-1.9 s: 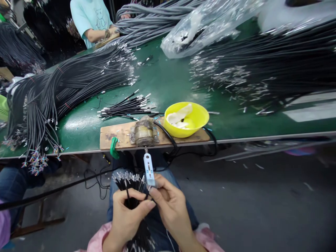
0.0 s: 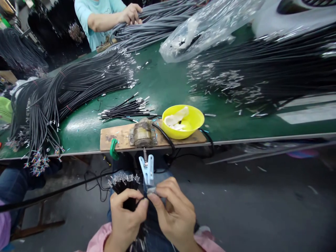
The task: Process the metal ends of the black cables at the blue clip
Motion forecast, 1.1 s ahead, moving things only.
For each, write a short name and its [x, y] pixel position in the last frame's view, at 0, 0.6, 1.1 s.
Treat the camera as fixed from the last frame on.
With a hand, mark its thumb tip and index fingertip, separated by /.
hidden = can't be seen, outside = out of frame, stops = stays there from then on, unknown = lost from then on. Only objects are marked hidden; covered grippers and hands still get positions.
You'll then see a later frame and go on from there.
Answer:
bundle of black cables with metal ends: [130, 206] [134, 207] [128, 198]
left hand: [145, 199]/[148, 204] [150, 198]/[152, 210] [151, 199]/[152, 201]

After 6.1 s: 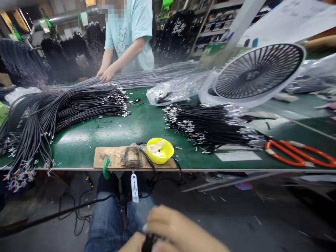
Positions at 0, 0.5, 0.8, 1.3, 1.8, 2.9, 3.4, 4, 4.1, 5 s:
small bundle of short black cables: [149, 243] [125, 234] [115, 227] [121, 228] [121, 225] [111, 224] [113, 212] [118, 224] [119, 226] [124, 229]
right hand: [151, 238]/[152, 241] [202, 157]/[198, 157] unknown

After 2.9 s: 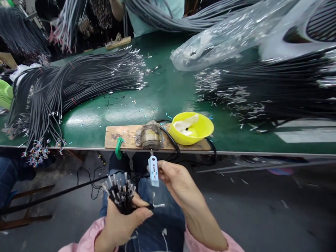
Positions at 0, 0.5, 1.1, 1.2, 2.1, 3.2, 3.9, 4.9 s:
small bundle of short black cables: [123, 202] [126, 191] [131, 203] [132, 204] [137, 206] [129, 199] [129, 197] [126, 195]
left hand: [151, 210]/[148, 209] [148, 194]/[148, 195] [145, 202]/[151, 209] [145, 203]/[152, 216] [150, 207]/[144, 214] [143, 194]/[145, 208] [154, 201]/[148, 206] [151, 200]/[146, 202]
right hand: [156, 163]/[159, 177] [148, 155]/[154, 172] [153, 186]/[159, 200] [155, 185]/[160, 196] [139, 197]/[142, 202] [150, 193]/[145, 194] [157, 198]/[147, 197] [173, 176]/[159, 187]

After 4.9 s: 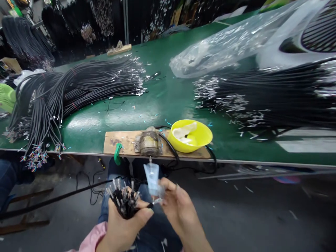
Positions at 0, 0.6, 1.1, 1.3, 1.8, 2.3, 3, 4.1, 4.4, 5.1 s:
small bundle of short black cables: [125, 203] [133, 211] [128, 205] [128, 205] [128, 206] [118, 203] [121, 205] [132, 209] [127, 207] [117, 197]
left hand: [150, 209]/[145, 211] [151, 219]/[145, 219] [141, 206]/[137, 208] [142, 206]/[141, 214] [150, 212]/[146, 216] [146, 209]/[138, 206] [147, 209]/[143, 201] [148, 219]/[142, 219] [147, 211]/[141, 213] [142, 205]/[132, 209]
right hand: [173, 185]/[158, 195] [144, 204]/[148, 216] [150, 198]/[144, 213] [148, 203]/[146, 209] [150, 205]/[148, 210] [152, 165]/[153, 180] [168, 188]/[175, 214] [152, 201]/[150, 209] [150, 204]/[148, 210] [161, 177]/[153, 189]

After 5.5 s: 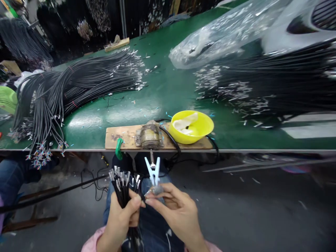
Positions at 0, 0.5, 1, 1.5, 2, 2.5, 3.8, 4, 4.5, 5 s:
small bundle of short black cables: [124, 195] [123, 195] [124, 185] [129, 196] [130, 199] [135, 203] [128, 198] [124, 197] [125, 190] [127, 198]
left hand: [139, 193]/[140, 205] [148, 202]/[138, 205] [149, 191]/[141, 190] [144, 196]/[146, 196] [143, 200]/[140, 202] [151, 205]/[151, 210] [156, 205]/[149, 211] [151, 203]/[144, 201] [152, 192]/[149, 196] [147, 197]/[147, 198]
right hand: [145, 196]/[150, 191] [154, 178]/[151, 182] [152, 154]/[148, 167] [153, 187]/[159, 206] [144, 187]/[144, 197] [143, 190]/[146, 202] [156, 201]/[155, 203] [156, 168]/[156, 177] [148, 156]/[154, 168] [152, 190]/[167, 208]

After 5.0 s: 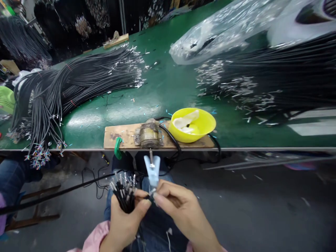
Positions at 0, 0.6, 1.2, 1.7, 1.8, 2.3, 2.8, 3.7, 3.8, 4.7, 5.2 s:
left hand: [147, 197]/[146, 199] [148, 201]/[142, 200] [140, 190]/[134, 199] [147, 198]/[143, 201] [149, 195]/[146, 205] [149, 196]/[146, 198] [150, 197]/[148, 200] [148, 202]/[145, 202] [146, 200]/[144, 200] [145, 198]/[145, 194] [143, 197]/[140, 200]
right hand: [151, 190]/[168, 209] [145, 189]/[143, 201] [149, 196]/[143, 198] [150, 197]/[150, 202] [157, 201]/[151, 202] [155, 156]/[144, 162] [169, 160]/[161, 181] [156, 175]/[149, 181] [159, 160]/[145, 173] [156, 191]/[161, 199] [149, 193]/[144, 198]

